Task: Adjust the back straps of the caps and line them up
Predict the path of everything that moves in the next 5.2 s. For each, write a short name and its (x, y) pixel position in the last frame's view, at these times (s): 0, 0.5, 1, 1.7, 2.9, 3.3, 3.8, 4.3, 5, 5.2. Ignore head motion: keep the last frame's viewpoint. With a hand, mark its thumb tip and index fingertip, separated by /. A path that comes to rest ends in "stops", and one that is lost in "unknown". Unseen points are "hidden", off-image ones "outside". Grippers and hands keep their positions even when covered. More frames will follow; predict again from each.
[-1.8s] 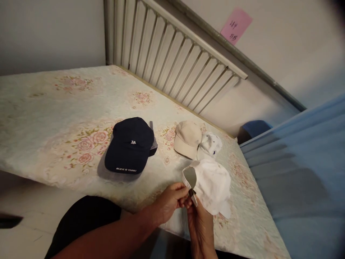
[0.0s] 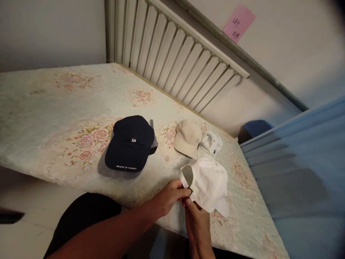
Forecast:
white CK baseball cap: (208, 183) (209, 185) (210, 185) (214, 188) (217, 198) (230, 202) (250, 212) (248, 210) (246, 207) (241, 203)
left hand: (190, 194)/(192, 194) (191, 195)/(192, 195) (192, 196)/(193, 196) (188, 182)/(190, 187) (184, 183)/(185, 190) (194, 190)/(200, 192) (222, 201)/(225, 201) (217, 202)/(221, 199) (272, 257)/(259, 219) (254, 235)/(245, 209)
right hand: (188, 197)/(194, 187) (190, 195)/(193, 188) (190, 196)/(197, 191) (196, 199)/(201, 191) (210, 227)/(209, 216) (227, 234)/(225, 218) (255, 253)/(246, 233) unknown

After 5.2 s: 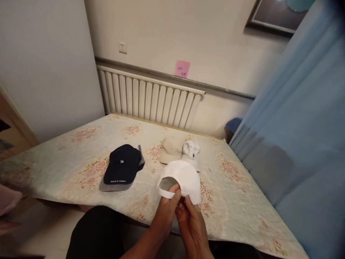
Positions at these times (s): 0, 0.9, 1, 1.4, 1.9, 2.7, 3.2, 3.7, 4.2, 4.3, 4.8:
white CK baseball cap: (182, 178) (178, 177) (178, 178) (180, 184) (181, 185) (188, 186) (182, 187) (181, 186) (182, 189) (182, 191) (182, 206)
left hand: (182, 192)/(185, 182) (176, 188)/(176, 180) (175, 188)/(176, 180) (172, 188)/(173, 181) (169, 190)/(170, 180) (164, 186)/(165, 178) (184, 197)/(191, 193) (172, 187)/(176, 179) (166, 185)/(171, 180) (163, 185)/(170, 180) (159, 185)/(173, 187)
right hand: (186, 195)/(187, 185) (193, 189)/(193, 185) (195, 189)/(194, 184) (198, 189)/(195, 183) (193, 190)/(192, 182) (201, 192)/(205, 184) (193, 193)/(189, 186) (197, 196)/(198, 184) (222, 201)/(207, 189) (221, 202)/(204, 190) (206, 203)/(190, 202)

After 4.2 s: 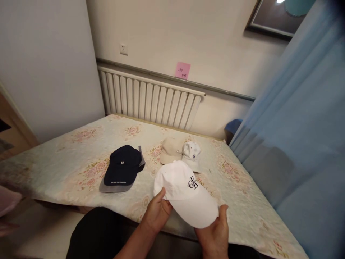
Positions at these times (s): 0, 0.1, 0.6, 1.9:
white CK baseball cap: (183, 191) (183, 192) (183, 208) (181, 213)
left hand: (167, 186)/(172, 181) (164, 186)/(171, 182) (160, 186)/(174, 188) (161, 190)/(177, 189)
right hand: (224, 202)/(208, 190) (223, 203)/(205, 191) (208, 205)/(191, 204) (209, 204)/(199, 198)

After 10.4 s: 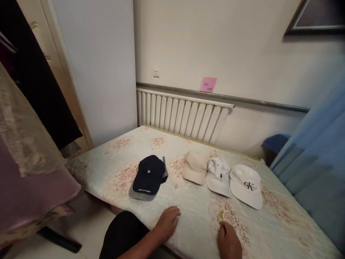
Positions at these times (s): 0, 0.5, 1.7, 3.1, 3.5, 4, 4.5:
navy baseball cap: (149, 173) (149, 173) (150, 171) (173, 172) (196, 208) (199, 225) (201, 231)
left hand: (175, 219)/(181, 215) (148, 195)/(148, 196) (141, 187)/(141, 186) (165, 185)/(167, 178) (188, 218)/(191, 210) (185, 214)/(195, 216) (190, 208)/(202, 216)
right hand: (222, 227)/(220, 224) (222, 227)/(220, 223) (222, 226)/(220, 223) (221, 224)/(220, 223) (214, 222)/(209, 214) (219, 233)/(215, 223) (223, 241)/(219, 223)

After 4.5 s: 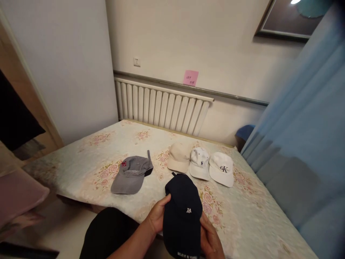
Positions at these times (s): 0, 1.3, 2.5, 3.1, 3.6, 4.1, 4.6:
navy baseball cap: (183, 214) (187, 218) (178, 202) (175, 191) (174, 186) (175, 187) (177, 189)
left hand: (173, 195)/(183, 200) (170, 192)/(183, 195) (171, 182)/(174, 181) (176, 184)/(177, 183) (170, 180)/(177, 176) (167, 179)/(177, 175) (172, 180)/(182, 178)
right hand: (201, 217)/(198, 203) (211, 216)/(200, 212) (197, 212)/(192, 209) (180, 233)/(182, 206) (187, 223)/(185, 205) (186, 224)/(187, 203) (189, 215)/(188, 197)

